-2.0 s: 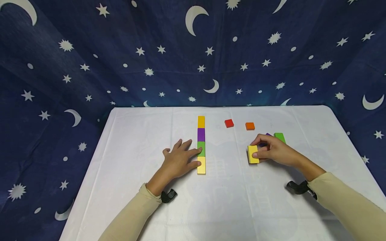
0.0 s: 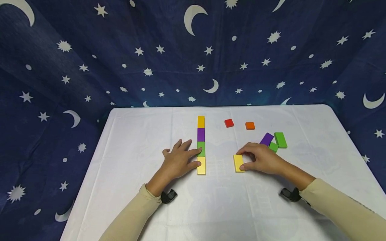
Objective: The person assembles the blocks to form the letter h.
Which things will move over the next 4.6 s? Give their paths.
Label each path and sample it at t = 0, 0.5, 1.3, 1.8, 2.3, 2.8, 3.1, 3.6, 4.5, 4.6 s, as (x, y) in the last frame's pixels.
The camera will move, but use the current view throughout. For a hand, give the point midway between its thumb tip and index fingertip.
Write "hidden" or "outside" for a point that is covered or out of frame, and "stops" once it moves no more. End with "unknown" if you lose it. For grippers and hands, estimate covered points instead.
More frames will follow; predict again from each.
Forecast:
right hand: (240, 163) (239, 163) (239, 163) (239, 163) (239, 163) (239, 163) (240, 162) (260, 142) (272, 140) (272, 140)

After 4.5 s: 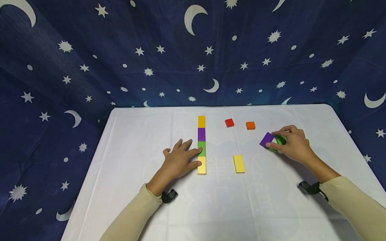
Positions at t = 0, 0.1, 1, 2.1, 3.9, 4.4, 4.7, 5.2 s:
purple rectangular block: (267, 139) (267, 139) (265, 140) (250, 142) (235, 145) stops
right hand: (272, 140) (272, 140) (270, 141) (253, 138) (239, 141) (238, 144) stops

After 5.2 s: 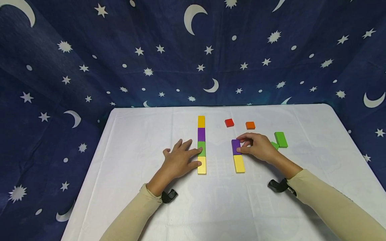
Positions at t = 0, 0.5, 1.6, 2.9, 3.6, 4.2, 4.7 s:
right hand: (239, 146) (238, 145) (238, 148) (238, 148) (239, 148) (239, 145) (268, 130)

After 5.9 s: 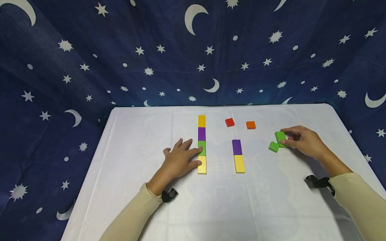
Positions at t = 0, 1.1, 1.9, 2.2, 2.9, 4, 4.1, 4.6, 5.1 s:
green rectangular block: (281, 139) (280, 133) (249, 132) (239, 132) (224, 129) (213, 130) stops
right hand: (283, 136) (278, 132) (249, 133) (240, 132) (227, 128) (218, 130) stops

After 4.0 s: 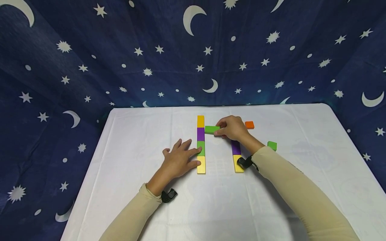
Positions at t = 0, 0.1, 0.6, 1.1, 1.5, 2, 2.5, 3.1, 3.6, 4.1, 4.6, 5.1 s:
right hand: (217, 130) (217, 131) (219, 128) (219, 130) (219, 130) (218, 129) (218, 129) (218, 129) (218, 129) (218, 126) (230, 114) (232, 118)

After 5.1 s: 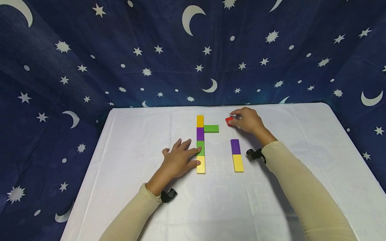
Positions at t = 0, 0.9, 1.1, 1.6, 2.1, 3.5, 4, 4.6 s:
small red square block: (230, 121) (230, 123) (228, 125) (225, 127) stops
right hand: (232, 118) (232, 123) (231, 123) (228, 125) (227, 126) stops

